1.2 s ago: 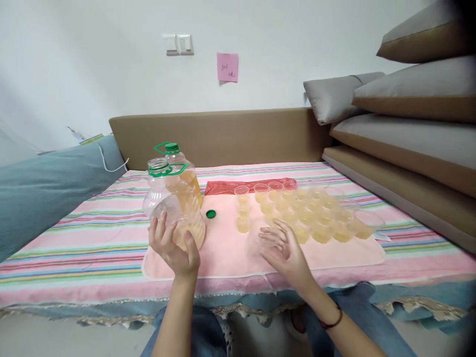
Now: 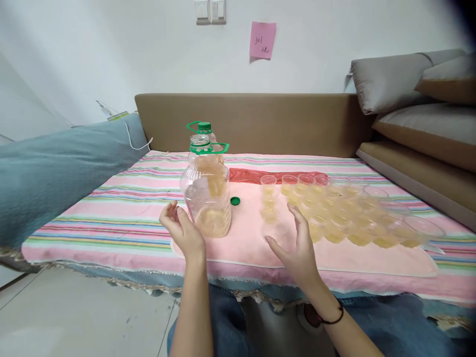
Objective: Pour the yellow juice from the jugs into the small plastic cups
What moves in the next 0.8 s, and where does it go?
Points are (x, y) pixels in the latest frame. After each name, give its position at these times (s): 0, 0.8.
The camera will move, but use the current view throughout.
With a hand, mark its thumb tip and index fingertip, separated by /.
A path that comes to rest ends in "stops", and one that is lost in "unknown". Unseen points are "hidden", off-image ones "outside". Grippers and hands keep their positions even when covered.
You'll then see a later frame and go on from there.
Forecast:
left hand: (179, 210)/(173, 205) (176, 206)/(191, 203)
right hand: (269, 235)/(289, 208) (209, 220)/(228, 192)

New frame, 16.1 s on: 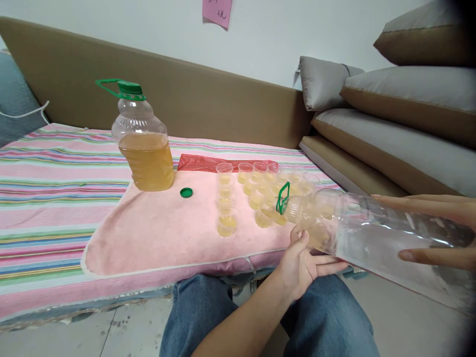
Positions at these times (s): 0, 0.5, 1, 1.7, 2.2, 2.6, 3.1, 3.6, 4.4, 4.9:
uncapped, nearly empty clear jug with green handle: (379, 238) (373, 235) (418, 235) outside outside (475, 233) (470, 223) (469, 221) (467, 220) (471, 220)
left hand: (308, 229)/(314, 222) (304, 222)/(306, 216) (311, 226)/(324, 221) (339, 254)/(330, 277) (335, 252)/(325, 273) (332, 249)/(323, 271) (331, 248)/(322, 269) (329, 247)/(321, 268) stops

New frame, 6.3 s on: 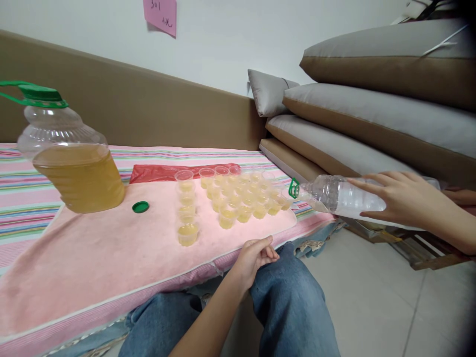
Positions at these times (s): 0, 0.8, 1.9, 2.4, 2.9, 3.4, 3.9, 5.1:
uncapped, nearly empty clear jug with green handle: (361, 198) (359, 195) (357, 191) (338, 177) (329, 167) (329, 164) (336, 175) (327, 177)
right hand: (357, 207)/(347, 181) (356, 204)/(343, 179) (354, 198)/(347, 173) (336, 184)/(324, 165) (333, 174)/(315, 158) (332, 171)/(314, 156) (332, 182)/(324, 162) (336, 184)/(314, 169)

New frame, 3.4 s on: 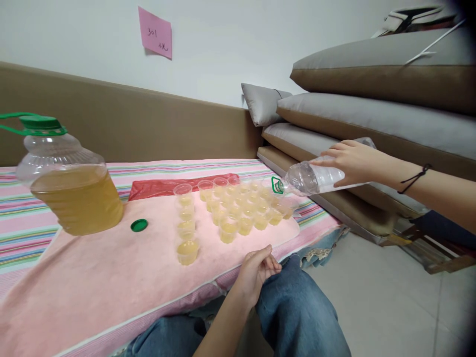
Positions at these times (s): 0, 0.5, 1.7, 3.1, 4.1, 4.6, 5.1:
uncapped, nearly empty clear jug with green handle: (327, 172) (336, 183) (326, 187) (306, 170) (327, 215) (325, 268) outside
left hand: (272, 244)/(269, 267) (272, 245)/(270, 267) (272, 247)/(269, 269) (270, 247)/(267, 269) (274, 250)/(274, 275) outside/(272, 251) unknown
right hand: (332, 179)/(311, 164) (332, 190)/(322, 171) (336, 194)/(312, 180) (319, 167)/(290, 178) (344, 232)/(339, 198) (352, 309)/(339, 253) outside/(206, 291)

